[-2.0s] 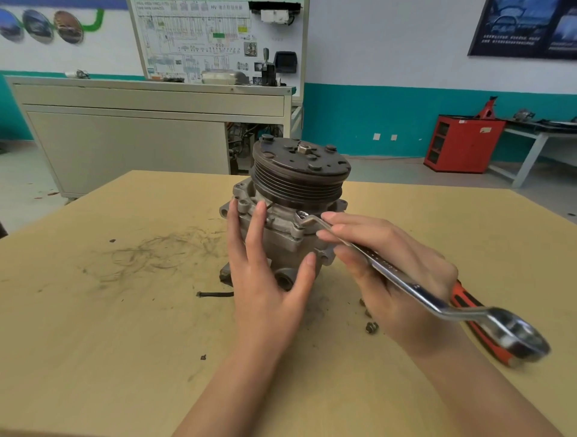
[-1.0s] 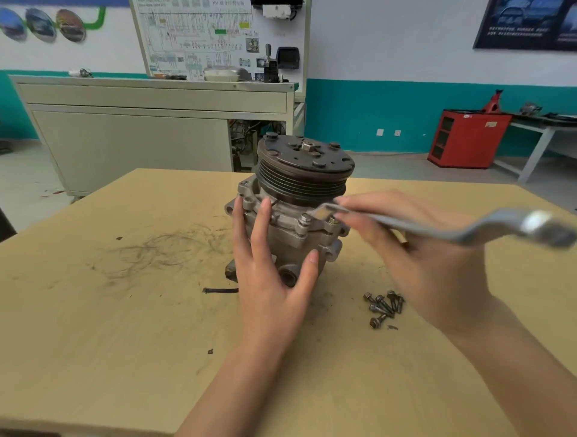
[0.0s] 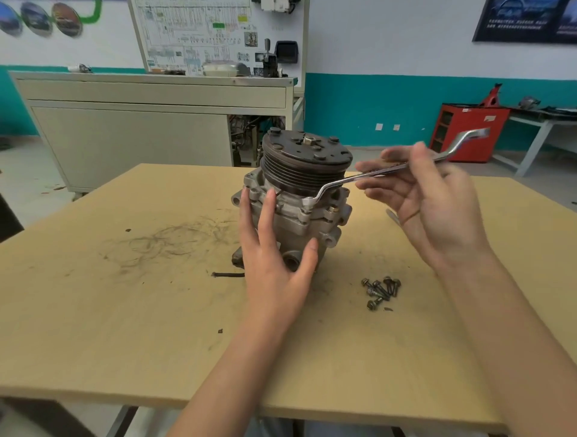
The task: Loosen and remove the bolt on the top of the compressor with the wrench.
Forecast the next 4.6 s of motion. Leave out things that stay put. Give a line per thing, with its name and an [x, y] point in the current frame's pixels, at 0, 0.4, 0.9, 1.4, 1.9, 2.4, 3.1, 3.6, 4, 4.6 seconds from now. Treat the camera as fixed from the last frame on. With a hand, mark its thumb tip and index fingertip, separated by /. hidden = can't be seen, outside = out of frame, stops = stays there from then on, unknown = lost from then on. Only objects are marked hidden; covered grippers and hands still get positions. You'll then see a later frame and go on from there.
silver offset ring wrench: [397, 168] [380, 229] [377, 190] [385, 205] [393, 201] [415, 175] [374, 192] [407, 184] [366, 254] [414, 168]
right hand: [405, 146]/[381, 154] [353, 212]/[339, 201] [388, 178]/[374, 184] [363, 191]/[348, 182] [396, 186]/[377, 194] [410, 152]/[383, 164] [383, 181]/[366, 185] [394, 164]/[365, 173] [346, 247]/[331, 239] [426, 142]/[380, 163]

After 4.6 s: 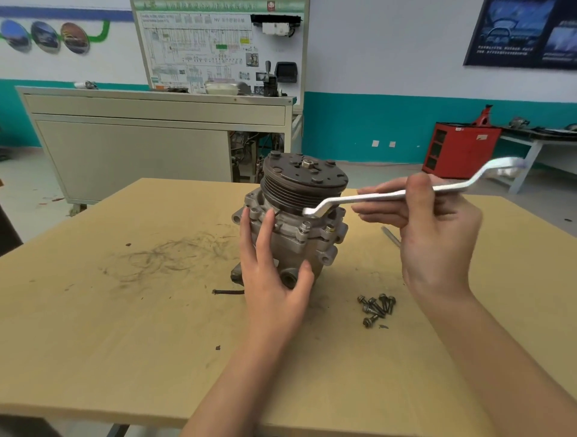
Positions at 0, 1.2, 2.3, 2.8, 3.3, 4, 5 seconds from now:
silver offset ring wrench: [404, 194] [366, 200] [359, 203] [367, 263] [387, 211] [355, 276] [387, 237]
right hand: [413, 171]/[373, 189] [380, 179]/[360, 191] [370, 186]/[354, 193] [333, 243]/[325, 230] [377, 200]/[364, 205] [324, 257]/[328, 242] [358, 224]/[341, 212]

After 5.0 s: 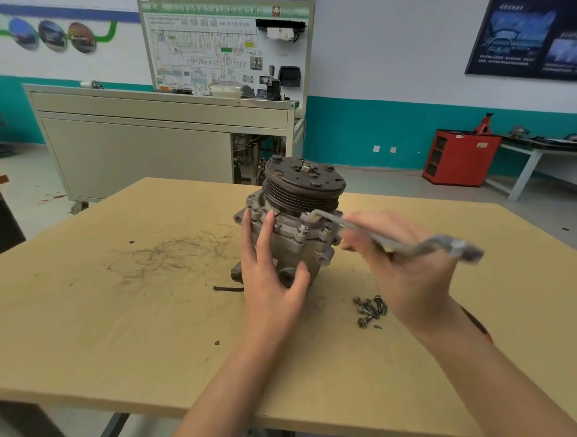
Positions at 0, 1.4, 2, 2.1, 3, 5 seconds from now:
silver offset ring wrench: [379, 238] [345, 277] [356, 206] [370, 197] [373, 211] [335, 272]
right hand: [352, 226]/[337, 214] [319, 264]/[330, 243] [363, 195]/[344, 201] [380, 181]/[354, 193] [377, 197]/[355, 201] [281, 235]/[293, 236]

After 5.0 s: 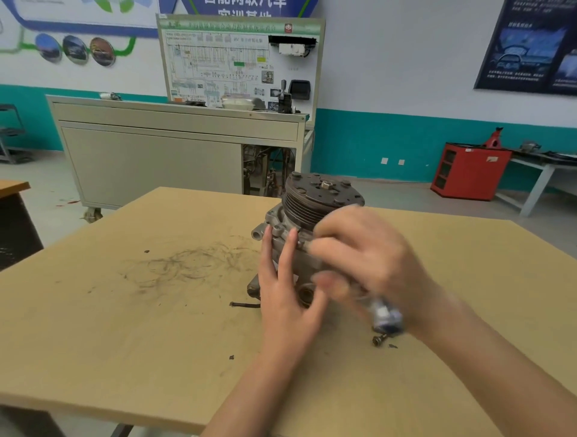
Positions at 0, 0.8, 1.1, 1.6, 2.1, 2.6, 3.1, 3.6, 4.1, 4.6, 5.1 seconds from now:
silver offset ring wrench: [359, 293] [388, 284] [411, 265] [397, 218] [363, 289] [386, 215] [403, 261] [407, 253] [399, 242] [365, 296] [405, 281]
right hand: [308, 256]/[314, 254] [349, 274]/[346, 253] [390, 253]/[370, 243] [390, 208]/[380, 211] [331, 276]/[342, 262] [383, 201]/[370, 217] [364, 260]/[357, 236] [394, 246]/[386, 241] [367, 229]/[357, 223] [338, 274]/[342, 258] [377, 269]/[366, 258]

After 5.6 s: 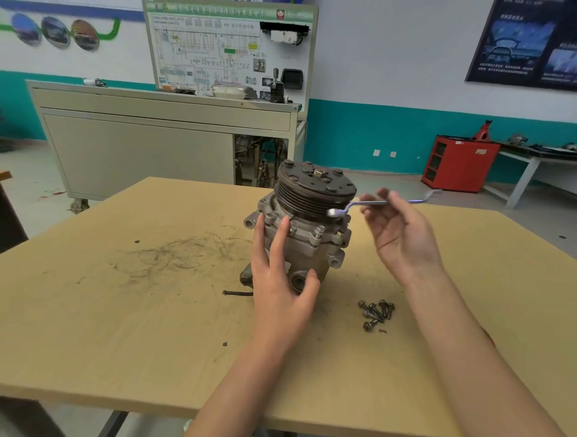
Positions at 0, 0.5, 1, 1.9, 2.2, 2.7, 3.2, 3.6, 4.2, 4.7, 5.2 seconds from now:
silver offset ring wrench: [384, 203] [365, 280] [386, 282] [369, 209] [408, 194] [340, 221] [407, 237] [397, 261] [372, 204] [370, 268] [386, 213]
right hand: [388, 193]/[379, 193] [334, 260]/[337, 241] [353, 255]/[348, 245] [369, 202]/[359, 200] [371, 177]/[367, 198] [315, 225]/[322, 228] [384, 204]/[354, 209] [371, 227]/[349, 222] [371, 182]/[355, 200] [329, 245]/[337, 235] [371, 196]/[356, 206]

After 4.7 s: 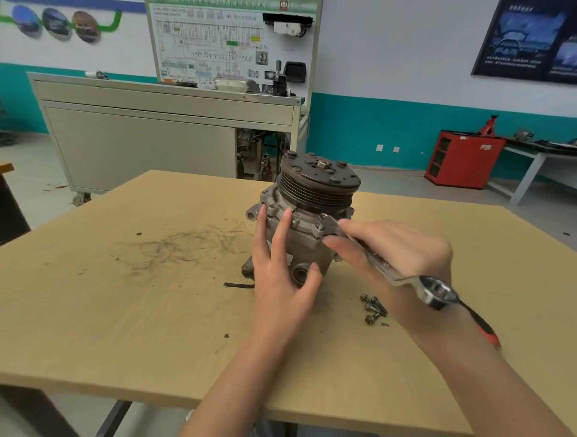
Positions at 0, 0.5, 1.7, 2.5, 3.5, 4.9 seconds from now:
silver offset ring wrench: [374, 259] [390, 205] [384, 206] [346, 223] [331, 210] [411, 232]
long housing bolt: [322, 226] [321, 223] [321, 222] [320, 225] [317, 226] [392, 258]
right hand: [332, 236]/[341, 226] [375, 187]/[360, 197] [377, 187]/[359, 207] [321, 223]/[321, 225] [306, 208]/[322, 213] [383, 244]/[398, 258]

